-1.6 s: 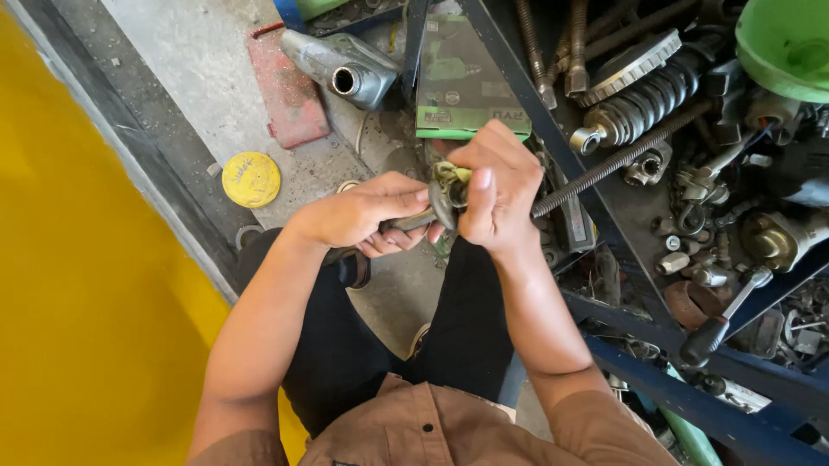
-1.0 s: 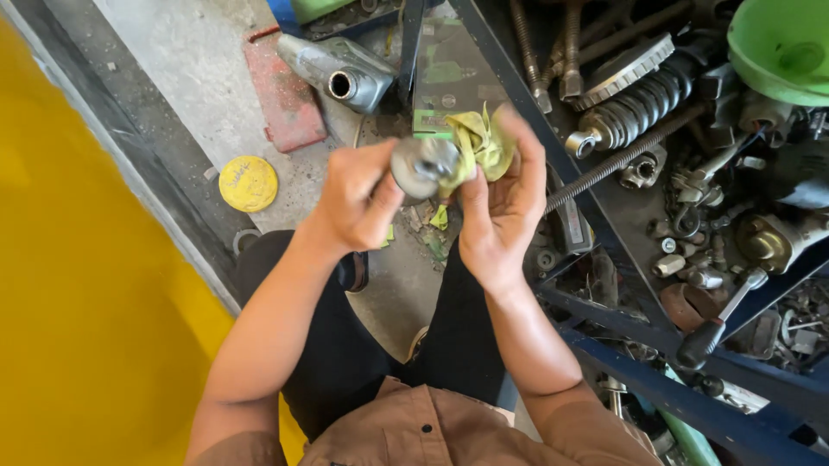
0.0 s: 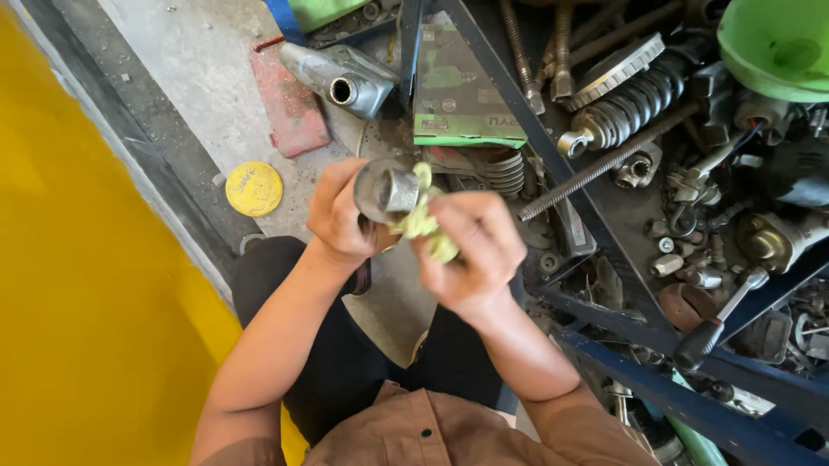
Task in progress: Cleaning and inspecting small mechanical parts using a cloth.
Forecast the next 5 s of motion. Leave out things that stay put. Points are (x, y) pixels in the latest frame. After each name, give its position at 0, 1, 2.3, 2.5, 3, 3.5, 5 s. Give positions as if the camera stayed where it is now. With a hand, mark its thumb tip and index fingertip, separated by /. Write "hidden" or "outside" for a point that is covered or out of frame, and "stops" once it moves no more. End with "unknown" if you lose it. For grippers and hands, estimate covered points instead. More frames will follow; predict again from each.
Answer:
yellow-green cloth: (425, 223) (364, 270) (476, 263) (599, 277) (671, 269) (640, 244) (693, 176)
metal shock shaft with eyelet and flange: (386, 193) (385, 181) (462, 199) (572, 217) (638, 214) (620, 202) (615, 228)
long threaded rod: (609, 160) (609, 160) (609, 160) (609, 160) (649, 133) (634, 141) (613, 169)
left hand: (407, 189)/(370, 171) (389, 169)/(396, 168) (467, 195)/(482, 171) (545, 229)/(543, 141) (563, 200)/(590, 149) (567, 193)/(571, 157) (574, 232)/(550, 205)
right hand: (425, 221)/(443, 197) (392, 272)/(382, 257) (484, 261)/(479, 240) (598, 280)/(614, 256) (666, 264)/(678, 244) (637, 246)/(647, 216) (656, 174)/(716, 164)

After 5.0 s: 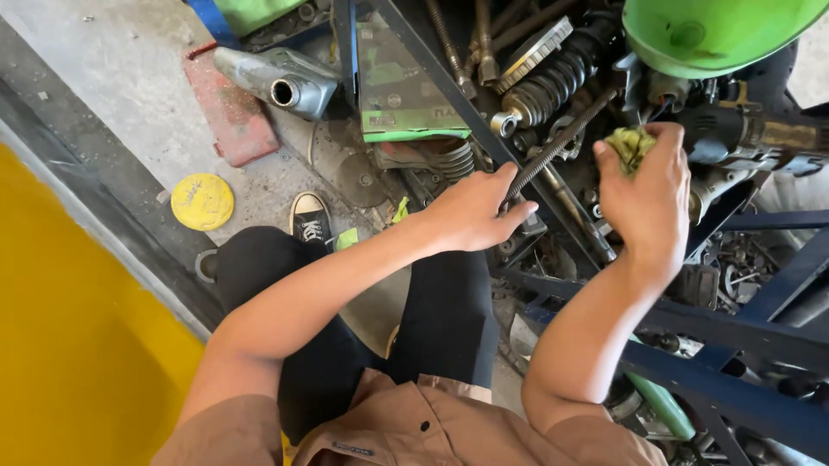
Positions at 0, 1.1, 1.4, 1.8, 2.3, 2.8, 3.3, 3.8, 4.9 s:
yellow-green cloth: (630, 146) (687, 157) (698, 170) (692, 197) (682, 218) (653, 254) (575, 282) (556, 223) (659, 275)
long threaded rod: (557, 145) (554, 156) (555, 155) (559, 150) (556, 155) (553, 152) (532, 157) stops
green-handled cutting pliers: hidden hidden hidden hidden hidden (736, 115) (585, 205) (527, 118) (392, 39)
long chrome socket wrench: hidden (684, 121) (695, 133) (723, 115) (739, 183) (740, 188) (655, 107) (526, 89) (731, 136)
round grey part with red and blue wires: (668, 91) (689, 90) (679, 98) (681, 116) (702, 171) (671, 193) (569, 186) (525, 147) (671, 183)
left hand: (531, 210)/(506, 188) (528, 212)/(508, 202) (528, 212)/(511, 201) (524, 211)/(503, 202) (521, 213)/(501, 202) (533, 160)/(519, 151) (559, 223)/(572, 134) (527, 136)/(496, 85) (342, 30)/(357, 16)
right hand: (598, 148)/(648, 133) (690, 133)/(685, 129) (697, 155)/(712, 150) (690, 180)/(701, 179) (699, 192)/(710, 202) (665, 218)/(688, 239) (572, 249)/(597, 260) (541, 202)/(564, 198) (669, 247)/(682, 262)

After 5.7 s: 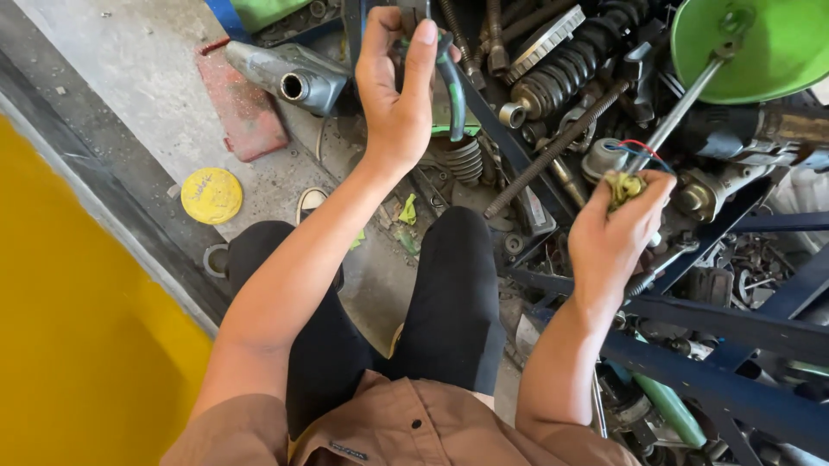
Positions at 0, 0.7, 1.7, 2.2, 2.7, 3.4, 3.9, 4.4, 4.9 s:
yellow-green cloth: (623, 188) (560, 132) (338, 122) (343, 102) (352, 114) (344, 126) (389, 108) (370, 115) (371, 126)
green-handled cutting pliers: (430, 45) (505, 162) (308, 169) (313, 156) (314, 162) (303, 159) (322, 150) (324, 140) (322, 126)
long chrome socket wrench: (676, 116) (635, 158) stops
left hand: (428, 35)/(425, 29) (524, 186)/(527, 173) (338, 200)/(325, 184) (313, 147)/(318, 165) (326, 153)/(321, 161) (325, 159)/(304, 166) (335, 158)/(309, 170) (332, 154)/(317, 161) (315, 132)/(309, 150)
right hand: (610, 179)/(637, 175) (578, 111)/(551, 99) (314, 126)/(323, 143) (355, 120)/(348, 101) (348, 119)/(369, 66) (339, 132)/(342, 73) (392, 94)/(365, 93) (356, 109)/(331, 119) (334, 142)/(332, 170)

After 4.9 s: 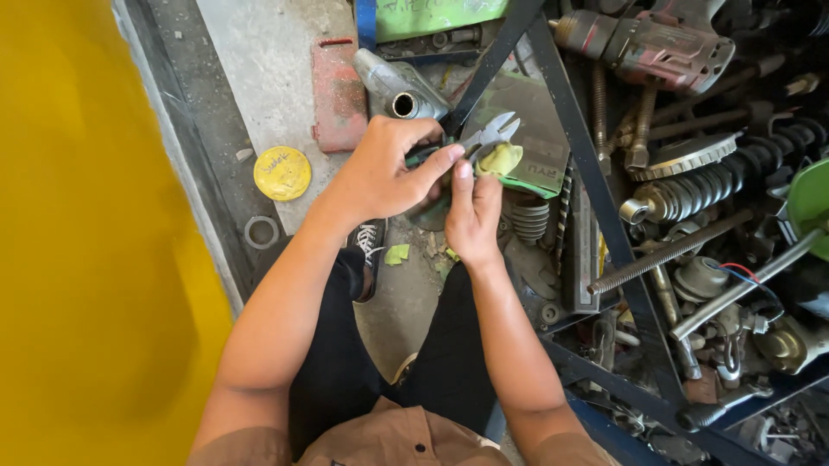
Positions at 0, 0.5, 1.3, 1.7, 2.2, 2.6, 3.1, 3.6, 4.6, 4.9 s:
yellow-green cloth: (499, 160) (486, 171) (464, 201) (482, 188) (556, 177) (503, 184) (482, 190) (490, 181) (539, 146) (473, 173)
green-handled cutting pliers: (464, 148) (450, 167) (460, 179) (461, 174) (471, 176) (465, 170) (455, 162) (456, 164) (462, 195) (450, 170)
left hand: (458, 151)/(439, 164) (461, 151)/(471, 142) (459, 146)/(467, 165) (464, 159)/(492, 155) (478, 176)/(507, 146) (473, 169)/(484, 143) (460, 162)/(467, 145) (458, 148)/(470, 138) (471, 176)/(480, 177) (461, 150)/(470, 150)
right hand: (461, 164)/(442, 186) (497, 180)/(464, 188) (491, 185)/(458, 224) (499, 186)/(456, 215) (561, 181)/(550, 163) (494, 178)/(503, 161) (490, 184)/(493, 170) (500, 183)/(504, 169) (532, 142)/(526, 122) (487, 172)/(491, 158)

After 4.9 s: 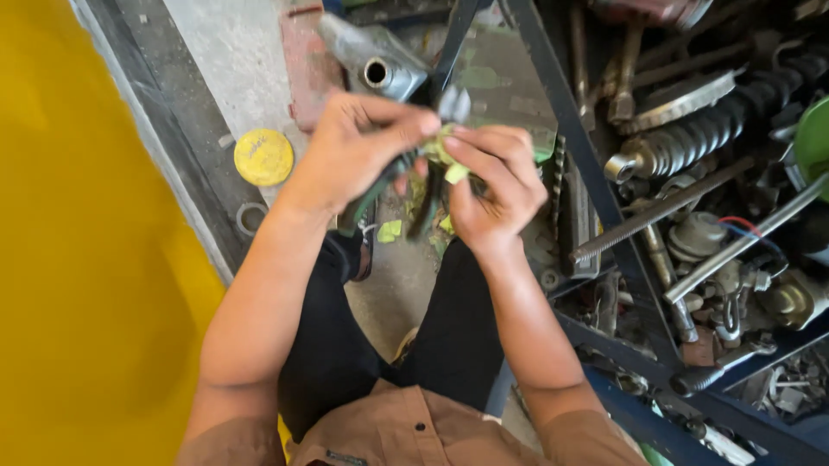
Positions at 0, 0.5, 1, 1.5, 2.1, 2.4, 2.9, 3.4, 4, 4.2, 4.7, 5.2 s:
yellow-green cloth: (447, 150) (405, 201) hidden hidden (466, 123) (462, 156) (481, 154) (453, 186) (444, 252) (471, 273) (450, 198) (458, 183)
green-handled cutting pliers: (421, 149) (406, 122) (441, 85) (429, 87) (421, 110) (453, 118) (465, 135) (430, 142) (419, 157) (415, 145) (442, 143) (432, 146)
left hand: (429, 126)/(441, 125) (408, 95)/(420, 88) (429, 104)/(439, 92) (421, 103)/(430, 96) (419, 102)/(424, 93) (445, 119)/(450, 113) (462, 141)/(461, 129) (421, 113)/(426, 110) (411, 133)/(424, 130) (398, 110)/(414, 101) (463, 147)/(449, 133) (463, 160)/(433, 121)
right hand: (463, 148)/(463, 133) (403, 193)/(415, 186) (393, 193)/(402, 188) (376, 172)/(387, 177) (489, 134)/(488, 120) (472, 161)/(491, 158) (482, 147)/(455, 160) (465, 176)/(424, 169) (469, 238)/(426, 270) (501, 238)/(461, 285) (435, 192)/(427, 173) (451, 173)/(418, 197)

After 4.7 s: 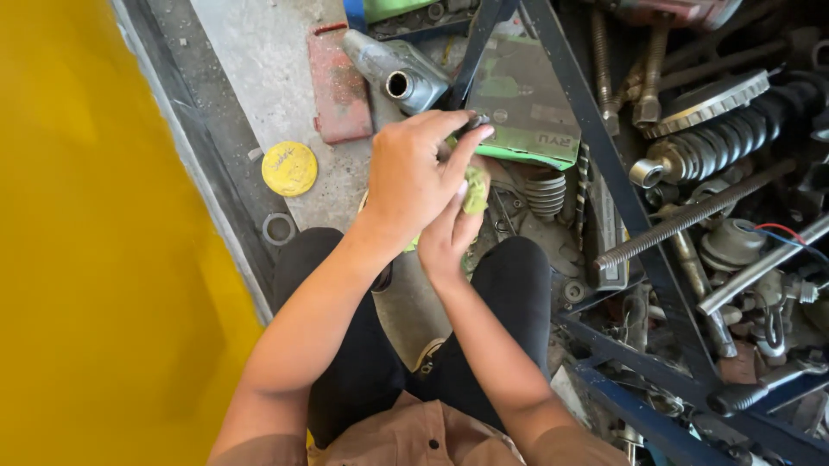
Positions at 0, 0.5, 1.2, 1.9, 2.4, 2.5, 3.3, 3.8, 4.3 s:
yellow-green cloth: (474, 189) (482, 175) (492, 197) (463, 226) (440, 244) (442, 247) (497, 234) (506, 229) (495, 232)
green-handled cutting pliers: (466, 131) (456, 133) (453, 155) (452, 156) (443, 157) (431, 136) (486, 163) (497, 180) (502, 181)
left hand: (487, 134)/(473, 121) (487, 145)/(457, 109) (479, 176)/(486, 170) (473, 175)/(478, 159) (460, 174)/(451, 165) (446, 153)/(448, 146) (512, 171)/(490, 158) (528, 195)/(519, 176) (535, 196)/(529, 172)
right hand: (459, 182)/(451, 164) (475, 165)/(442, 190) (490, 185)/(480, 225) (511, 188)/(454, 202) (461, 220)/(434, 238) (454, 231)/(440, 255) (458, 224)/(520, 194) (479, 214)/(495, 203) (459, 225)/(492, 210)

